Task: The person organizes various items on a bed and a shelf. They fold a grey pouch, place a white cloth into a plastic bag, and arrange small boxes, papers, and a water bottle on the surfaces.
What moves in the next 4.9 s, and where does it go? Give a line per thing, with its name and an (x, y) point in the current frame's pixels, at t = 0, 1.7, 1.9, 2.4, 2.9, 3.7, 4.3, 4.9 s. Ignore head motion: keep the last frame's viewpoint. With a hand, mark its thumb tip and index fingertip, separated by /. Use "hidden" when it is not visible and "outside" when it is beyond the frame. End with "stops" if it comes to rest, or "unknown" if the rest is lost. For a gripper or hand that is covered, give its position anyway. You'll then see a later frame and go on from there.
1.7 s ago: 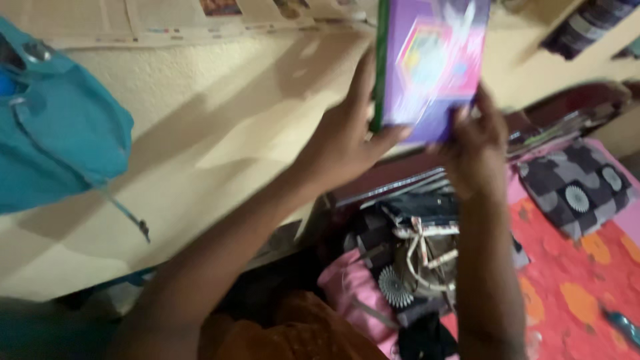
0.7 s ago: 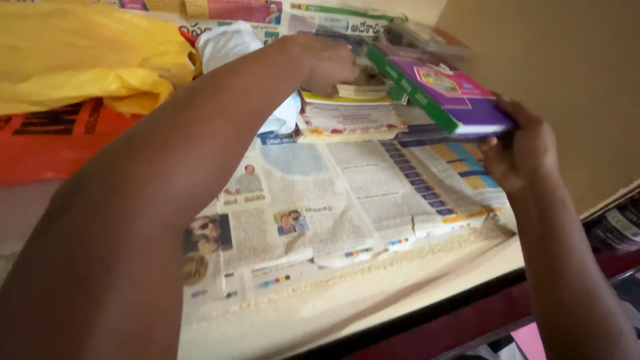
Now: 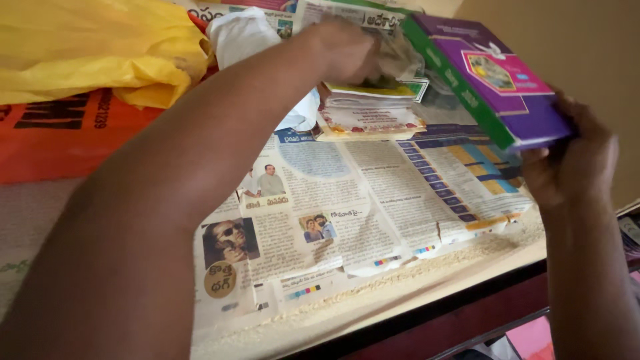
right hand: (567, 102)/(534, 100) (548, 217)/(513, 201) outside outside outside outside outside outside

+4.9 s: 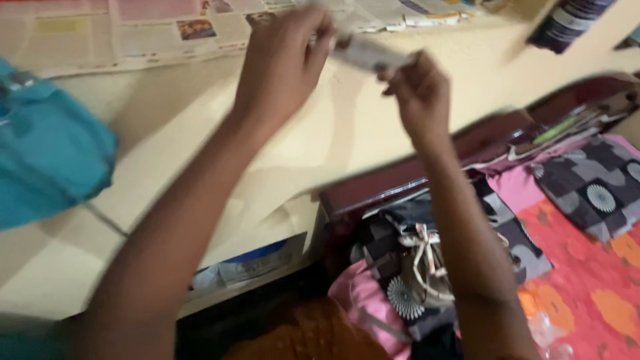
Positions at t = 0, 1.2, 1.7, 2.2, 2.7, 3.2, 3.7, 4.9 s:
white ID card: (367, 54) outside outside (482, 149) (482, 299) (486, 325) (515, 331) (508, 337)
Lion Dates plastic box: hidden hidden outside (519, 71) (445, 276) outside outside (542, 348)
right hand: (385, 74)/(392, 74) outside outside (612, 52)/(579, 57) (488, 315)/(487, 308) (511, 357)/(517, 342) outside/(565, 352) (619, 306)/(633, 299)

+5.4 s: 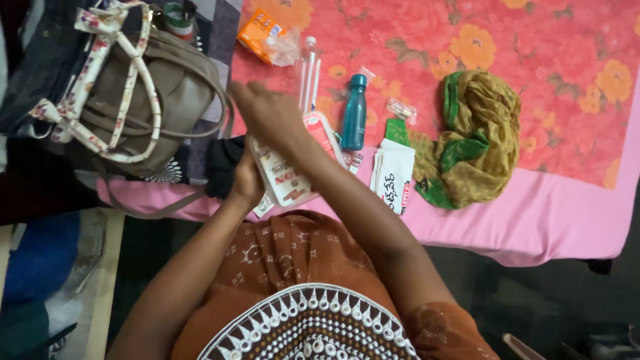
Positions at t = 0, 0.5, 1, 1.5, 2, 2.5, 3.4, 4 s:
Lion Dates plastic box: (295, 162) (288, 160) (280, 141) (186, 173) (239, 293) (319, 309) (340, 145) (323, 144)
left hand: (244, 137)/(266, 122) (252, 145)/(259, 133) (254, 137)/(243, 103) (174, 213)/(134, 160) (210, 272)/(231, 239) (313, 271)/(333, 249) (315, 138)/(320, 135) (313, 148)/(301, 127)
right hand: (245, 109)/(235, 88) (319, 106)/(316, 89) (313, 112)/(310, 84) (219, 147)/(215, 126) (237, 256)/(245, 236) (331, 261)/(334, 259) (332, 136)/(342, 118) (334, 143)/(336, 140)

